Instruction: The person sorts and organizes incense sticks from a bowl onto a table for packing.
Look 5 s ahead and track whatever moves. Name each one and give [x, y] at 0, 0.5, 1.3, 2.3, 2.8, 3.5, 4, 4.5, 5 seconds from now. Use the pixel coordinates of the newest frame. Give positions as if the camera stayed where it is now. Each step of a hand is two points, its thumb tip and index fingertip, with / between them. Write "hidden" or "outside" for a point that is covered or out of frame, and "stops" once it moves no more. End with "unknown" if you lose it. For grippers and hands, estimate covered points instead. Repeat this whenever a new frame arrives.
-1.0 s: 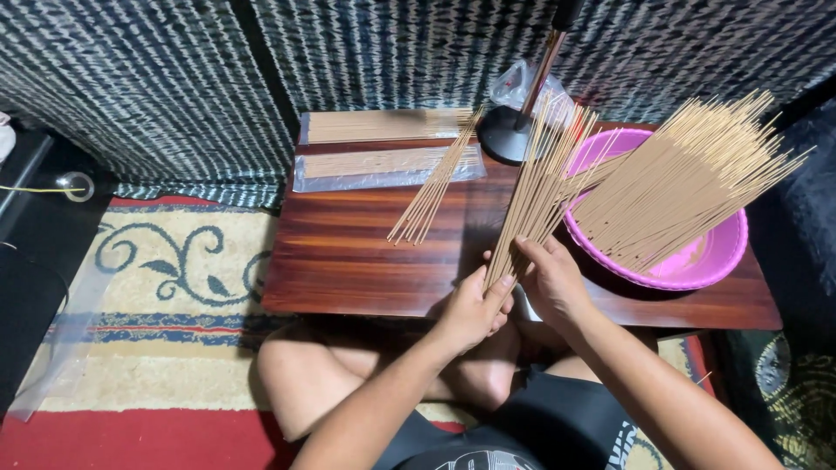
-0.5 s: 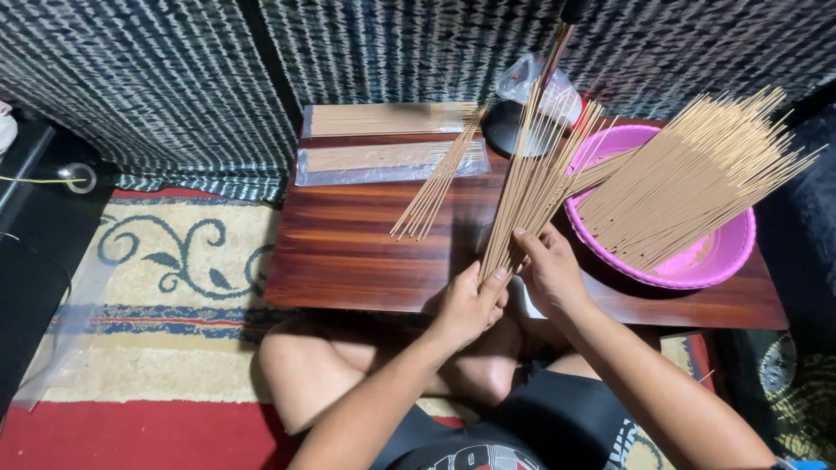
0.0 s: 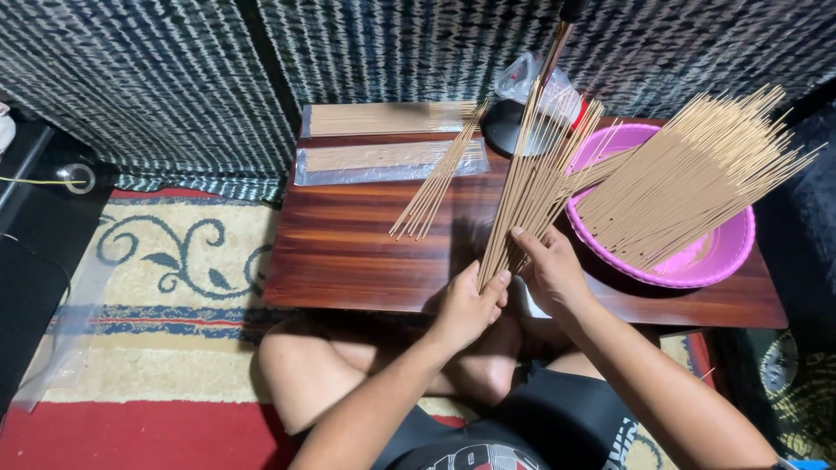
bundle of incense sticks: [529, 192] [532, 195] [530, 205] [439, 210] [317, 163] [324, 162] [326, 164] [330, 166] [402, 160]
single incense stick: hidden hidden [558, 164] [634, 91] [465, 221] [444, 199] [444, 186] hidden hidden
left hand: [508, 270]/[504, 293] [507, 273]/[501, 298] [501, 289]/[490, 308] [410, 302]/[420, 302] [330, 238]/[341, 269] [337, 238]/[344, 266] [335, 242]/[340, 269] [340, 244]/[344, 272] [402, 255]/[399, 285]
right hand: [513, 226]/[513, 224] [517, 227]/[515, 217] [524, 213]/[528, 205] [629, 99]/[624, 100] [456, 222]/[458, 196] [440, 196]/[446, 184] [440, 188]/[447, 180] [440, 187]/[445, 171] [435, 201]/[423, 175]

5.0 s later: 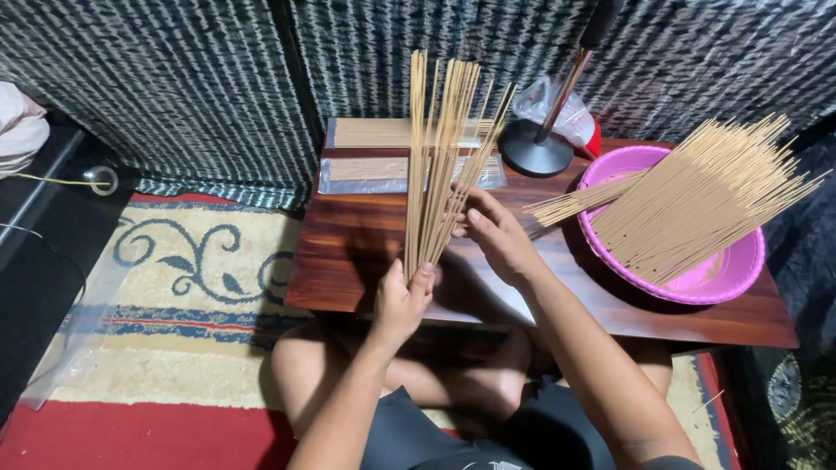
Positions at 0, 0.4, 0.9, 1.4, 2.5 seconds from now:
bundle of incense sticks: [436, 170] [546, 188] [543, 188] [559, 190] [571, 204]
left hand: [432, 261]/[427, 290] [511, 291]/[480, 296] [535, 258]/[512, 257] [533, 260]/[512, 263] [533, 269]/[520, 273]
right hand: [467, 209]/[454, 185] [519, 191]/[501, 177] [497, 223]/[508, 212] [506, 209]/[514, 199] [525, 217]/[533, 221]

